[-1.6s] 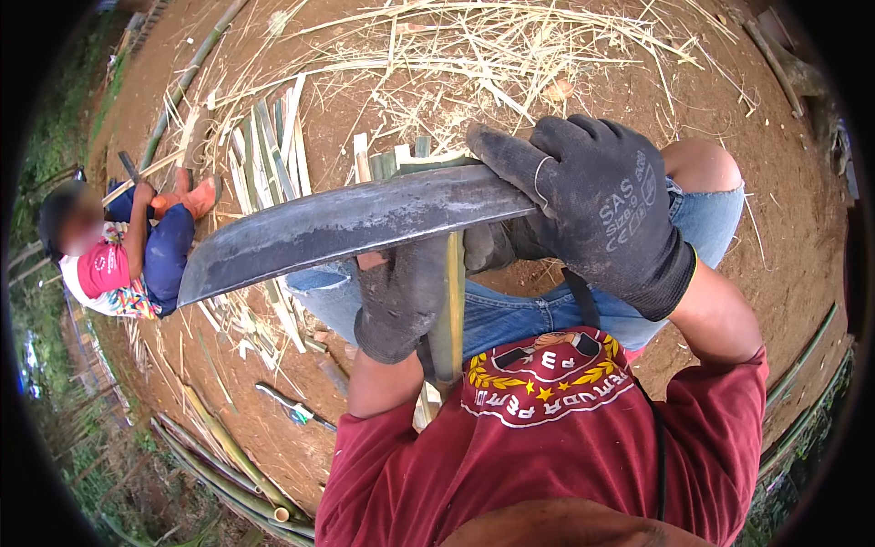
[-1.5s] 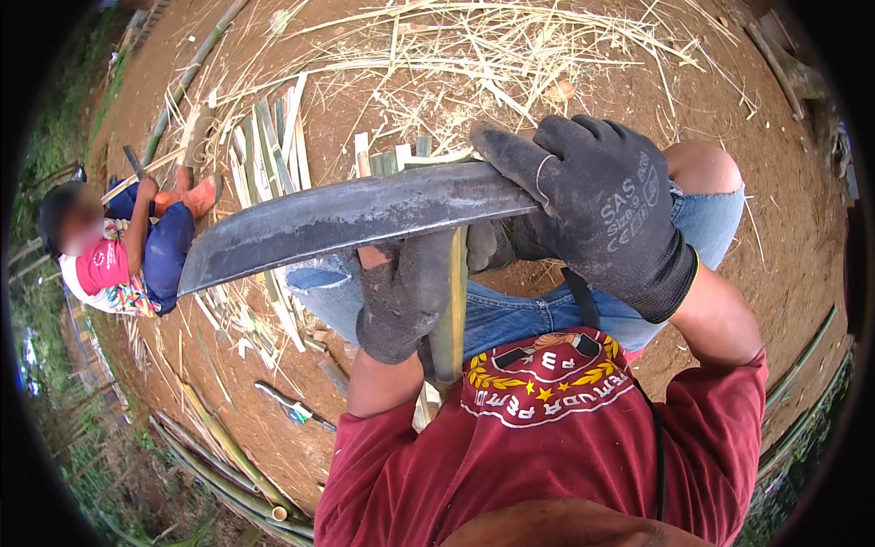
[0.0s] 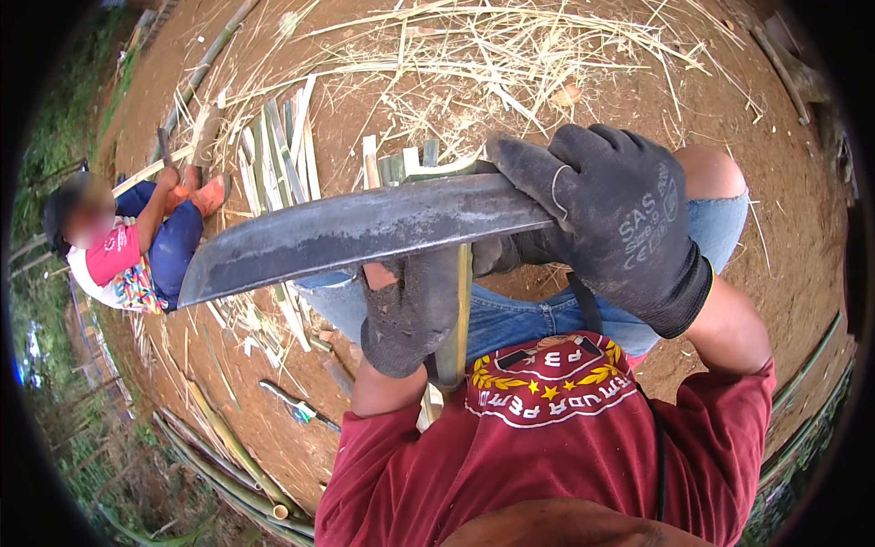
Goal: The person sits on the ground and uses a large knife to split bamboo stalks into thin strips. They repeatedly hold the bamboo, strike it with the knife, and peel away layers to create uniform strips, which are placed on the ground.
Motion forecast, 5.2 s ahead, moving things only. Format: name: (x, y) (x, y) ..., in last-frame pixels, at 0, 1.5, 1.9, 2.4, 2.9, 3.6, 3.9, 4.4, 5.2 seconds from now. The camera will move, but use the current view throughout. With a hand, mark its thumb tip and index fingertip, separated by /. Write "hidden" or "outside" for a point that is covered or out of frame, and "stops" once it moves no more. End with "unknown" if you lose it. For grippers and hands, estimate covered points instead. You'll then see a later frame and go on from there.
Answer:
large machete with wooden handle: (427, 219) (436, 229) (438, 217) (442, 212) (428, 164) (441, 222) (448, 227) (438, 227) (422, 227)
wide green bamboo slat: (454, 308) (452, 317) (453, 316) (445, 332) (443, 312) (439, 344) (442, 351) (419, 317) (437, 318)
left hand: (379, 239)/(449, 189) (383, 246)/(449, 181) (417, 236)/(461, 179) (415, 231)/(456, 169) (422, 216)/(439, 168) (440, 228)/(450, 167) (441, 228)/(454, 173) (404, 246)/(458, 170) (380, 236)/(453, 172)
right hand: (523, 247)/(499, 142) (539, 239)/(515, 147) (541, 236)/(524, 143) (558, 209)/(534, 142) (583, 173)/(557, 124) (558, 234)/(527, 146) (573, 237)/(540, 158) (654, 59)/(650, 57) (527, 250)/(504, 150)

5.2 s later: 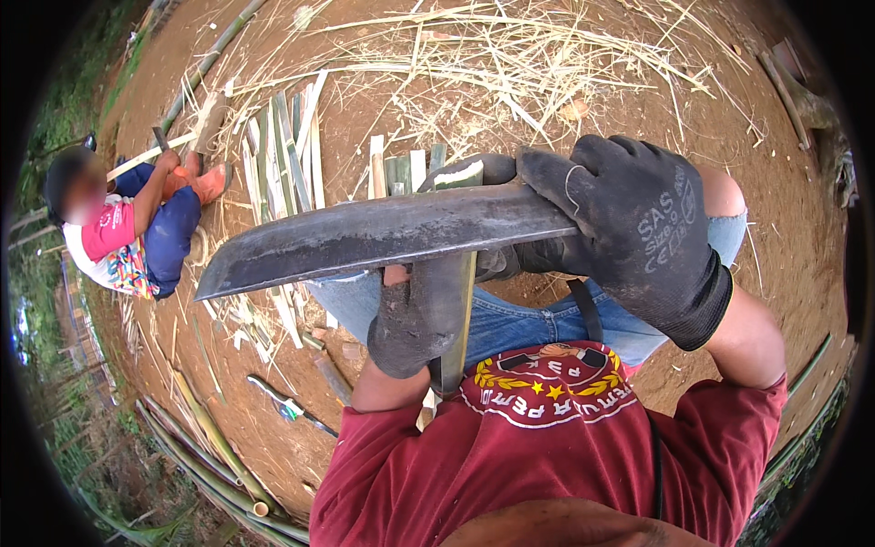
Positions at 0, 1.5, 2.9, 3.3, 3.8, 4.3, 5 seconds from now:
large machete with wooden handle: (444, 223) (546, 40) (434, 222) (593, 11) (432, 66) (446, 255) (498, 86)
wide green bamboo slat: (458, 312) (439, 297) (456, 334) (440, 326) (436, 330) (474, 345) (464, 357)
left hand: (412, 226)/(478, 173) (383, 189)/(453, 158) (498, 226)/(433, 175) (429, 216)/(451, 181) (417, 246)/(450, 172) (519, 266)/(454, 196) (481, 258)/(444, 223)
right hand: (543, 252)/(530, 155) (627, 107)/(613, 87) (546, 218)/(525, 163) (630, 63)/(624, 48) (595, 148)/(567, 117) (566, 239)/(537, 192) (595, 111)/(585, 96)

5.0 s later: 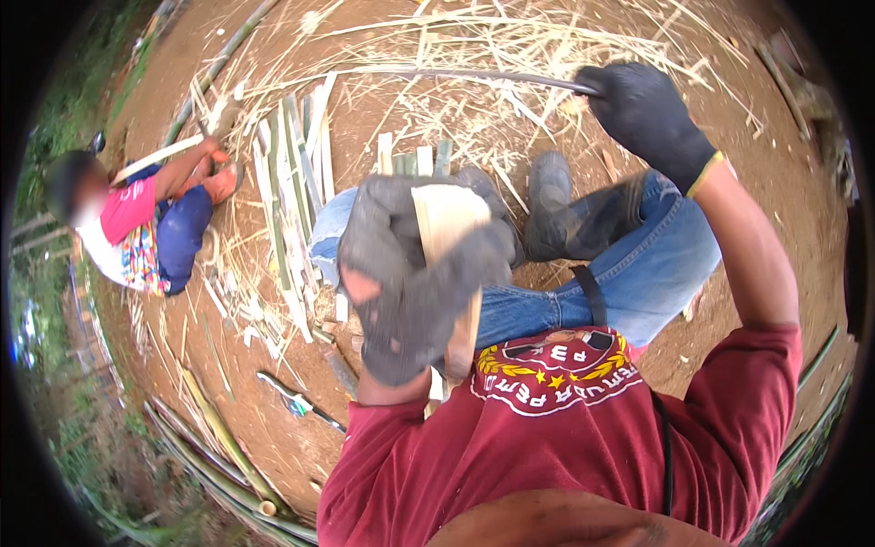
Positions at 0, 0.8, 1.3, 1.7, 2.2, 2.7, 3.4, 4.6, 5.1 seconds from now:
large machete with wooden handle: (492, 77) (418, 234) (498, 23) (395, 150) (379, 233) (375, 225) (376, 170) (437, 138) (409, 240)
wide green bamboo slat: (465, 308) (453, 294) (427, 282) (422, 296) (411, 302) (412, 298) (429, 298) (444, 297) (425, 300)
left hand: (476, 211)/(443, 187) (480, 215)/(437, 159) (380, 169)/(450, 153) (426, 191)/(451, 176) (379, 209)/(431, 205) (386, 209)/(434, 194) (454, 203)/(445, 184) (440, 227)/(454, 198) (391, 207)/(452, 184)
right hand: (582, 95)/(572, 82) (541, 218)/(498, 165) (557, 127)/(533, 121) (530, 184)/(511, 152) (474, 207)/(452, 167) (470, 202)/(446, 159) (508, 194)/(490, 164) (508, 141)/(497, 126) (509, 212)/(491, 173)

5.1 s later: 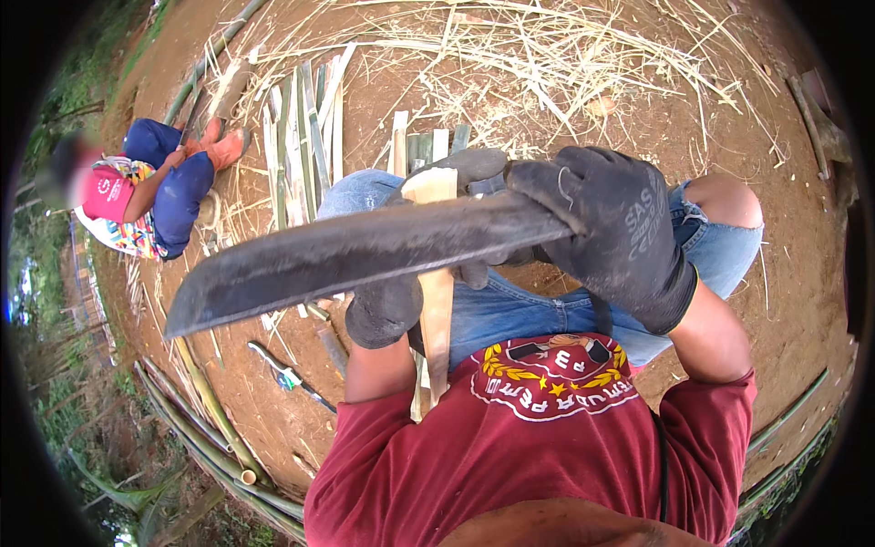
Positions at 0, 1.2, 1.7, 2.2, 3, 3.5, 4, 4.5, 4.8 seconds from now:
large machete with wooden handle: (424, 237) (433, 62) (464, 61) (596, 28) (651, 87) (632, 89) (614, 97) stops
wide green bamboo slat: (436, 308) (448, 301) (461, 312) (483, 287) hidden hidden (361, 311) stops
left hand: (412, 206)/(477, 179) (478, 188)/(455, 136) (516, 202)/(480, 152) (513, 288)/(491, 217) (326, 185)/(321, 176) (412, 179)/(389, 170) (360, 235)/(340, 237) (355, 241)/(344, 240) (333, 240)/(325, 243)
right hand: (536, 220)/(522, 175) (524, 168)/(517, 160) (553, 199)/(535, 195) (586, 138)/(568, 130) (634, 128)/(617, 117) (616, 140)/(602, 130) (606, 152)/(592, 145) (601, 151)/(590, 147) (599, 150)/(589, 145)

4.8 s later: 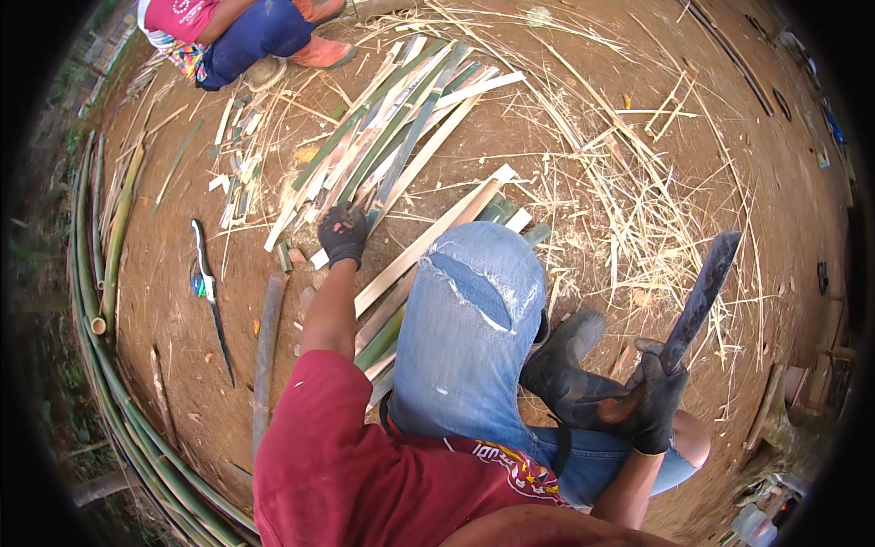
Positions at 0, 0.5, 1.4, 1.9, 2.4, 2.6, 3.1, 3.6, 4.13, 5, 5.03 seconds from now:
large machete with wooden handle: (686, 328) (676, 328) (688, 327) (760, 264) (775, 302) (727, 306) (586, 363) (581, 279) (560, 271) (549, 276) (555, 277)
narrow green bamboo strip with node: (342, 127) (361, 112) (358, 85) outside (705, 230) (672, 250) (615, 313) (586, 303) (556, 282) stops
left hand: (356, 210)/(346, 204) (302, 187)/(280, 176) (306, 183)/(310, 181) (382, 137)/(394, 126) (429, 157)/(441, 146) (350, 34)/(477, 68) (485, 443)/(587, 366) (505, 393)/(510, 417) (473, 361)/(446, 386) (507, 401)/(457, 417) (508, 400)/(458, 416)
right hand: (648, 356)/(642, 345) (647, 353)/(639, 344) (655, 350)/(648, 338) (745, 276)/(723, 237) (784, 287)/(768, 267) (736, 290)/(721, 274) (576, 358)/(567, 342) (578, 325)/(568, 307) (558, 315)/(565, 290) (561, 323)/(563, 299) (563, 323)/(565, 298)

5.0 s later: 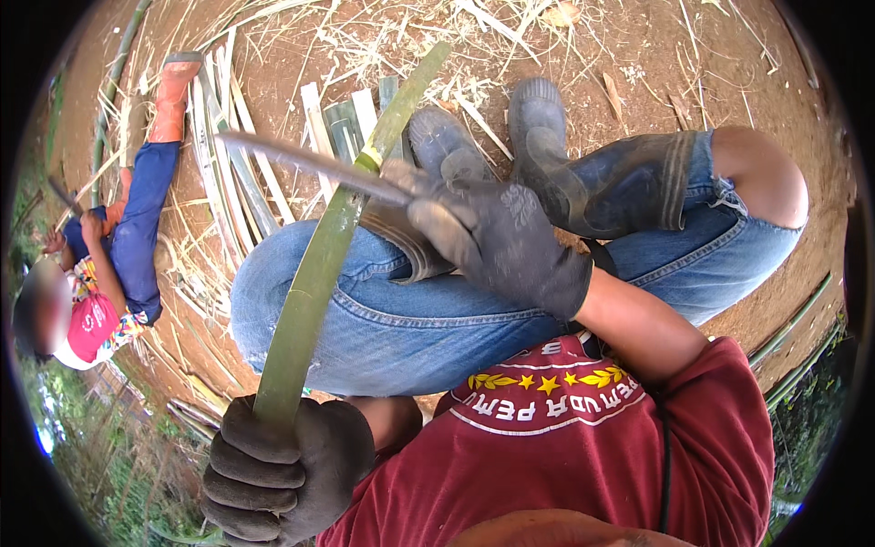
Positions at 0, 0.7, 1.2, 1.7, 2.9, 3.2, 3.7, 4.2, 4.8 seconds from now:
large machete with wooden handle: (366, 182) (343, 214) (342, 191) (377, 147) (478, 118) (477, 112) (491, 112) (488, 118) (493, 109)
narrow green bamboo strip with node: (332, 239) (306, 247) (302, 225) (304, 225) (243, 215) (183, 292) (246, 261) (173, 408) (201, 452)
left hand: (233, 542)/(279, 520) (189, 495)/(227, 500) (186, 489)/(209, 489) (188, 484)/(214, 483) (176, 413)/(133, 404) (161, 416)/(112, 378) (169, 481)/(135, 447) (163, 471)/(126, 405) (109, 452)/(90, 346)
right hand: (430, 210)/(415, 167) (407, 259)/(387, 199) (410, 239)/(386, 179) (432, 210)/(418, 165) (473, 135)/(462, 148) (474, 135)/(468, 149) (478, 129)/(474, 143) (489, 130)/(482, 150) (486, 103)/(480, 136)

